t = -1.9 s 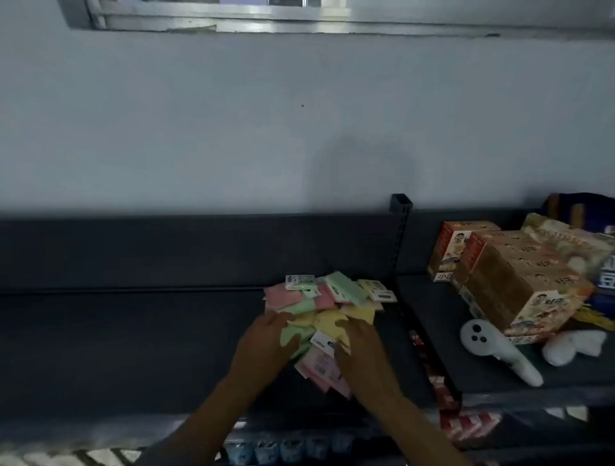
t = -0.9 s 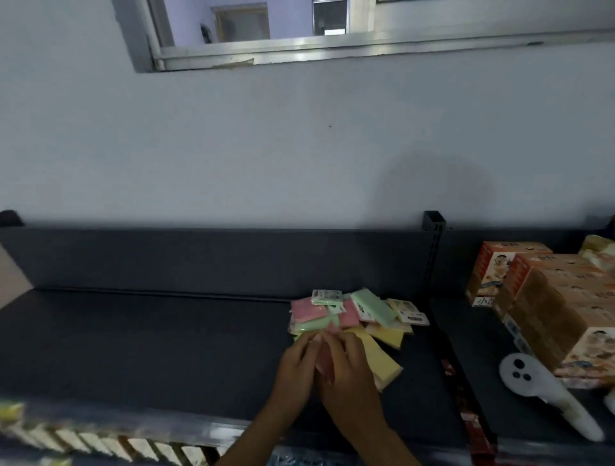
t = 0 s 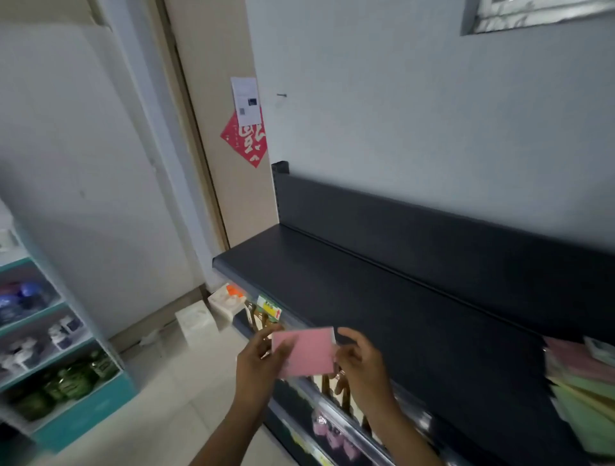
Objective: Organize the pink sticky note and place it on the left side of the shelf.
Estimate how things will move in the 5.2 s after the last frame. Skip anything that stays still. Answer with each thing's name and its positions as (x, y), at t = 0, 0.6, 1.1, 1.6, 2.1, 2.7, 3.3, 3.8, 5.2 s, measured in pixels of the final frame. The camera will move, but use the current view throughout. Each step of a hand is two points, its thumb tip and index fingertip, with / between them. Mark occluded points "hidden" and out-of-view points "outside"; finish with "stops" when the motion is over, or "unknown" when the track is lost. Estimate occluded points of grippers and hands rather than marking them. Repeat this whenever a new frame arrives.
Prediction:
rectangular pink sticky note pack: (305, 352) (234, 283) (244, 241) (268, 226) (283, 231) stops
left hand: (289, 336)/(282, 326) (212, 277)/(212, 268) (227, 234)/(227, 227) (251, 226)/(257, 216) (270, 229)/(276, 221) (274, 226)/(278, 223) (329, 252)/(336, 248) (438, 346)/(444, 344) outside
right hand: (339, 352)/(337, 334) (251, 280)/(257, 272) (259, 238)/(264, 231) (279, 232)/(281, 219) (286, 232)/(295, 231) (289, 233)/(298, 231) (334, 254)/(349, 249) (459, 377)/(480, 372) outside

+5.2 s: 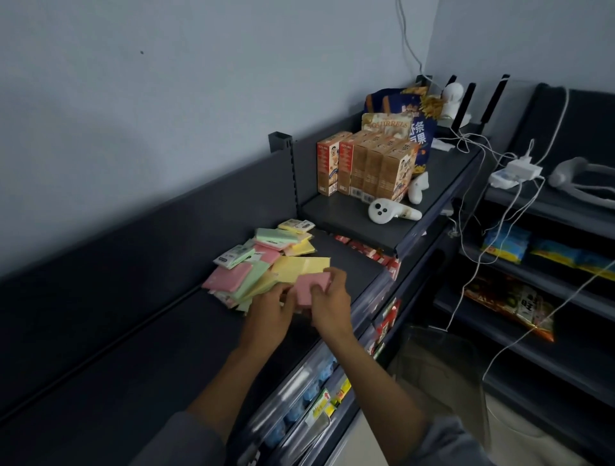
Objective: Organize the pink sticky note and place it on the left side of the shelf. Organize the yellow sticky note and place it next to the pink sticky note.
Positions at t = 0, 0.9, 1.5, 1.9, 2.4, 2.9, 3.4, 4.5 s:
square pink sticky note pack: (311, 288) outside outside outside outside outside outside hidden
left hand: (293, 290)/(296, 294) outside unknown
right hand: (316, 288)/(325, 271) outside outside outside outside outside outside (81, 415)/(74, 404)

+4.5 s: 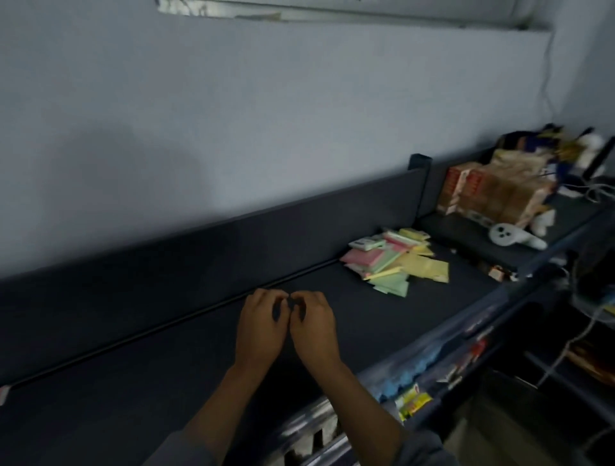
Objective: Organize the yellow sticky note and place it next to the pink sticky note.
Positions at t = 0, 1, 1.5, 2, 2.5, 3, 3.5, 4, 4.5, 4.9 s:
small yellow sticky note pack: (434, 270) (434, 270) (434, 270) (436, 268) (437, 265) (457, 246) (451, 243) (381, 282) (246, 400) outside
left hand: (284, 302)/(289, 302) (497, 313)/(501, 307) (507, 284)/(512, 278) (452, 259)/(456, 251) (427, 262)/(425, 256) (444, 250)/(434, 247) (445, 249)/(430, 242) (373, 285)/(362, 269) (223, 403)/(214, 388) outside
right hand: (297, 306)/(291, 299) (508, 319)/(499, 313) (518, 286)/(507, 285) (464, 261)/(458, 265) (434, 265)/(439, 265) (459, 254)/(461, 249) (452, 242)/(456, 232) (381, 275)/(375, 272) (244, 382)/(235, 373) outside

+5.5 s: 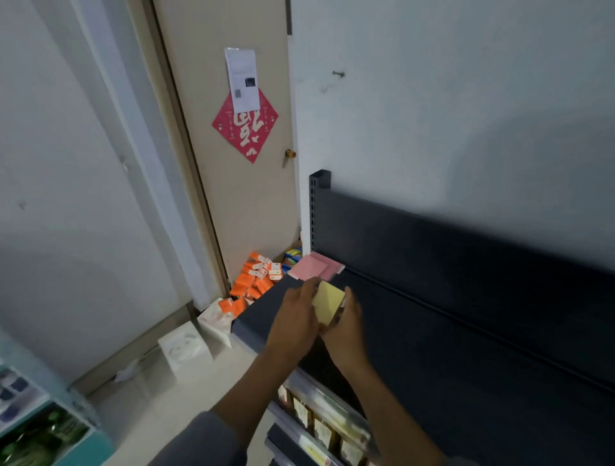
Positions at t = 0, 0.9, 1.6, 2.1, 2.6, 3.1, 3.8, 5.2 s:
small yellow sticky note pack: (328, 302) (350, 280) stops
left hand: (316, 306)/(320, 281) (344, 273)/(350, 262) (362, 288)/(372, 272) (441, 336)/(447, 328) outside outside outside outside
right hand: (313, 323)/(343, 287) (340, 290)/(359, 273) (373, 296)/(374, 282) (453, 345)/(469, 334) outside outside outside outside

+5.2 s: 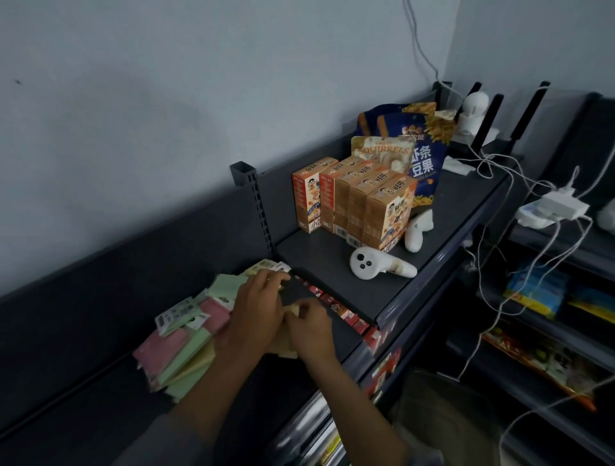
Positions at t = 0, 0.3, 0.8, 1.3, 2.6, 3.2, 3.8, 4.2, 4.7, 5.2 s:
yellow sticky note pack: (285, 327) (304, 297) (294, 308) (183, 382) hidden hidden hidden hidden outside outside
left hand: (273, 299)/(284, 280) (294, 292)/(297, 274) (278, 291)/(278, 296) (155, 377)/(158, 377) unknown
right hand: (291, 314)/(291, 309) (315, 288)/(309, 274) (312, 281)/(308, 284) (189, 354)/(185, 360) unknown

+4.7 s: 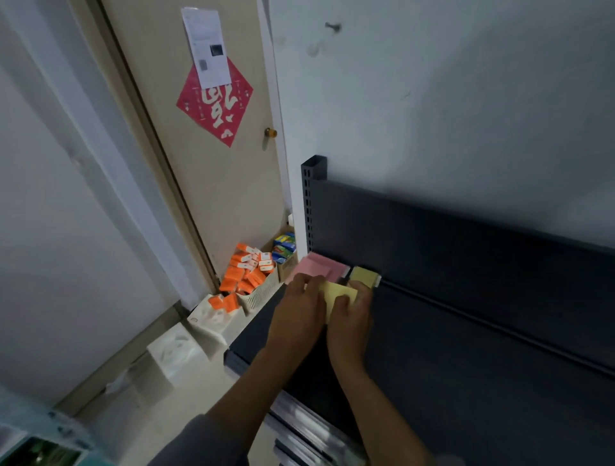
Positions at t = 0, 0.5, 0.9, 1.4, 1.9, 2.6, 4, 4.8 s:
yellow sticky note pack: (337, 298) (369, 283) (368, 285) (354, 278) (362, 284) (362, 284) hidden hidden
left hand: (327, 296)/(322, 277) (356, 302)/(365, 281) (351, 295)/(354, 274) (332, 283)/(334, 274) (390, 311)/(399, 305) outside unknown
right hand: (347, 298)/(352, 282) (370, 278)/(388, 269) (366, 284)/(377, 273) (346, 278)/(346, 268) (402, 308)/(402, 297) outside unknown

